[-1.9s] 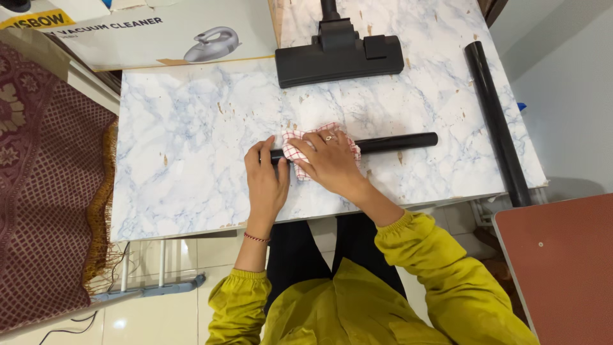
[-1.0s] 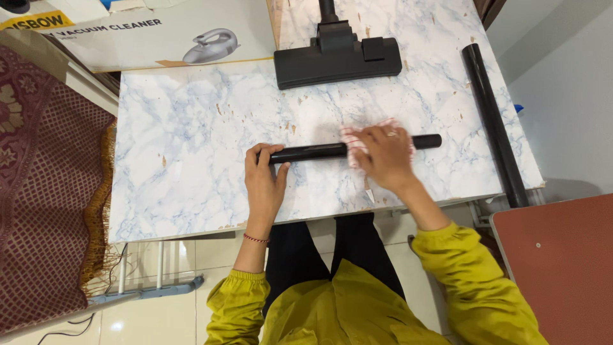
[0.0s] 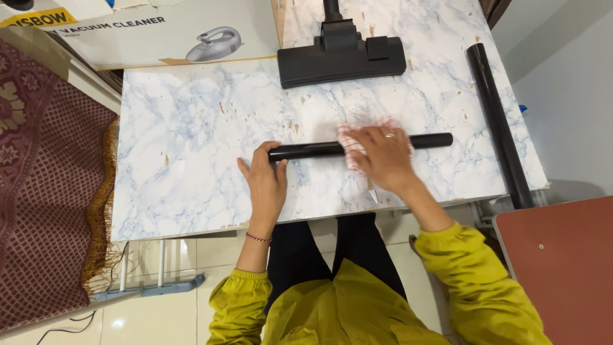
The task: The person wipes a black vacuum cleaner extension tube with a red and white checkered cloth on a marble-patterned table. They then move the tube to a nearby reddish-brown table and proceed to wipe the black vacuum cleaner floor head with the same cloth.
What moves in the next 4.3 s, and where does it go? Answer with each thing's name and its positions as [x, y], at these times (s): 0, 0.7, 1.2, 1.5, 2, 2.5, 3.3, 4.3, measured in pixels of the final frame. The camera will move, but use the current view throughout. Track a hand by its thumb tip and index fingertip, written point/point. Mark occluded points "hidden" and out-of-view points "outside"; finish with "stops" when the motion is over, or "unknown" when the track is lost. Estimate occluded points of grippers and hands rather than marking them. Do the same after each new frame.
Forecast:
black vacuum extension tube: [360, 148] [364, 148] [359, 147] [360, 143] [364, 145] [364, 146] [362, 143] [348, 146]
red and white checkered cloth: [374, 145] [318, 153] [313, 152] [316, 150] [287, 157] [279, 159] [308, 151] [341, 152]
left hand: [284, 162]/[276, 145] [287, 166]/[277, 142] [276, 168]/[280, 141] [324, 147]/[328, 127] [322, 150]/[308, 134] [314, 150]/[304, 140] [330, 150]/[326, 131] [367, 149]/[359, 127]
right hand: [351, 152]/[350, 133] [294, 167]/[293, 142] [367, 129]/[362, 115] [387, 126]/[381, 120] [391, 129]/[383, 121] [378, 145]/[380, 139] [375, 153]/[381, 132] [384, 143]/[386, 135]

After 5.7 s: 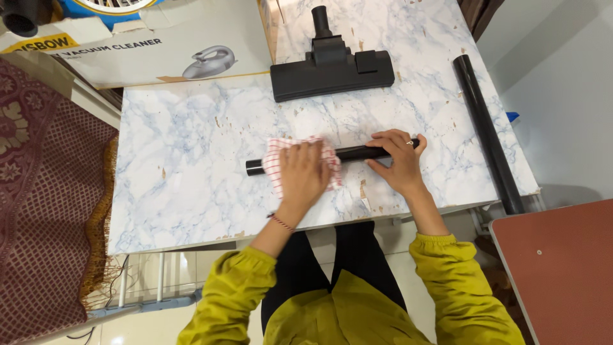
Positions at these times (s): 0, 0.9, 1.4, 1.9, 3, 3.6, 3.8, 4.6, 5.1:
red and white checkered cloth: [302, 165] [255, 170] [290, 163] [331, 162] [284, 168] [325, 162] [293, 165] [313, 164] [319, 164]
left hand: [324, 162]/[318, 143] [274, 170]/[267, 152] [314, 159]/[306, 143] [355, 161]/[347, 138] [307, 164]/[299, 147] [349, 161]/[342, 138] [315, 164]/[309, 144] [337, 161]/[329, 142] [342, 162]/[335, 141]
right hand: [367, 163]/[369, 148] [371, 152]/[371, 147] [365, 159]/[371, 148] [369, 160]/[370, 144] [369, 152]/[371, 145] [367, 159]/[372, 146] [367, 159]/[373, 149] [369, 164]/[371, 147] [374, 153]/[374, 146]

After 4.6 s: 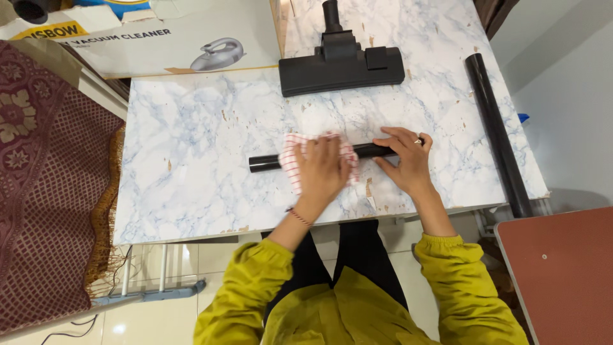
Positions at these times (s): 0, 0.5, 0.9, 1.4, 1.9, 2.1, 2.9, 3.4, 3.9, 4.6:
red and white checkered cloth: [319, 161] [325, 161] [262, 168] [320, 160] [320, 160] [282, 166] [338, 162] [316, 165] [252, 180] [341, 165]
left hand: [343, 158]/[335, 139] [348, 159]/[341, 137] [280, 165]/[275, 147] [344, 158]/[336, 137] [343, 157]/[337, 137] [303, 164]/[296, 146] [365, 158]/[357, 136] [340, 166]/[333, 142] [269, 179]/[263, 161] [366, 163]/[359, 140]
right hand: [375, 160]/[377, 144] [381, 150]/[381, 143] [374, 157]/[379, 144] [373, 159]/[378, 144] [373, 159]/[375, 142] [374, 161]/[378, 145] [378, 160]/[379, 146] [375, 163]/[381, 147] [375, 166]/[379, 150] [387, 145]/[382, 133]

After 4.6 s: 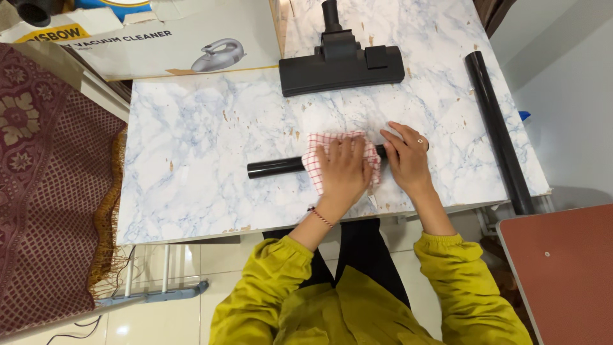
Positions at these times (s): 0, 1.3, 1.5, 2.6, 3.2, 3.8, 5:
red and white checkered cloth: [341, 163] [289, 171] [325, 165] [255, 173] [342, 163] [267, 178] [320, 167]
left hand: [366, 161]/[359, 138] [310, 169]/[303, 149] [350, 164]/[344, 143] [272, 170]/[266, 153] [366, 162]/[360, 141] [283, 175]/[277, 161] [344, 167]/[339, 147]
right hand: [387, 144]/[383, 132] [387, 149]/[381, 145] [387, 147]/[380, 147] [380, 150]/[383, 146] [378, 153]/[381, 148] [371, 162]/[379, 148] [371, 167]/[379, 149]

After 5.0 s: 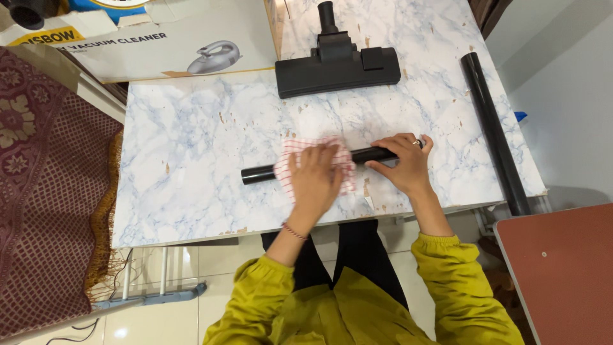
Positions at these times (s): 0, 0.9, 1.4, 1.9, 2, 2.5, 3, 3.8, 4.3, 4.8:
red and white checkered cloth: [315, 167] [320, 166] [336, 169] [251, 181] [244, 183] [309, 175] [317, 173] [276, 182] [337, 167] [266, 184]
left hand: [340, 167]/[334, 147] [346, 161]/[339, 142] [361, 166]/[356, 144] [267, 179]/[263, 161] [260, 181]/[255, 163] [335, 168]/[325, 151] [344, 170]/[336, 150] [298, 178]/[289, 160] [365, 165]/[357, 144] [289, 183]/[282, 165]
right hand: [366, 166]/[375, 148] [373, 162]/[375, 148] [385, 151]/[379, 150] [377, 157]/[377, 151] [377, 162]/[377, 153] [377, 166]/[378, 153] [375, 168]/[375, 152] [376, 157]/[379, 143] [376, 157]/[375, 147] [371, 163]/[374, 148]

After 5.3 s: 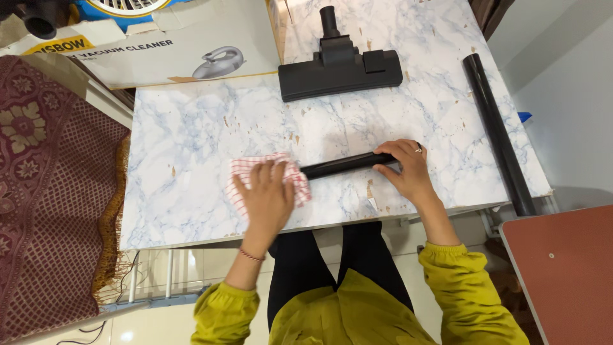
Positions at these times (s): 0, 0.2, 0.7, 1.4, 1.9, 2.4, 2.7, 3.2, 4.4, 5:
red and white checkered cloth: [269, 185] [303, 175] [343, 166] [343, 167] [340, 167] [366, 160] [396, 153] [388, 153] [395, 149] [368, 162]
left hand: [290, 180]/[281, 162] [329, 172]/[318, 155] [371, 168]/[362, 144] [287, 165]/[284, 162] [292, 164]/[286, 168] [303, 170]/[288, 163] [304, 173]/[289, 165] [303, 174]/[290, 156] [299, 177]/[289, 159] [307, 180]/[297, 156]
right hand: [374, 169]/[378, 155] [374, 169]/[378, 154] [385, 162]/[379, 150] [390, 158]/[380, 146] [310, 175]/[308, 157] [336, 166]/[344, 148] [368, 158]/[375, 139] [358, 163]/[360, 141] [372, 148]/[380, 137] [339, 156]/[349, 150]

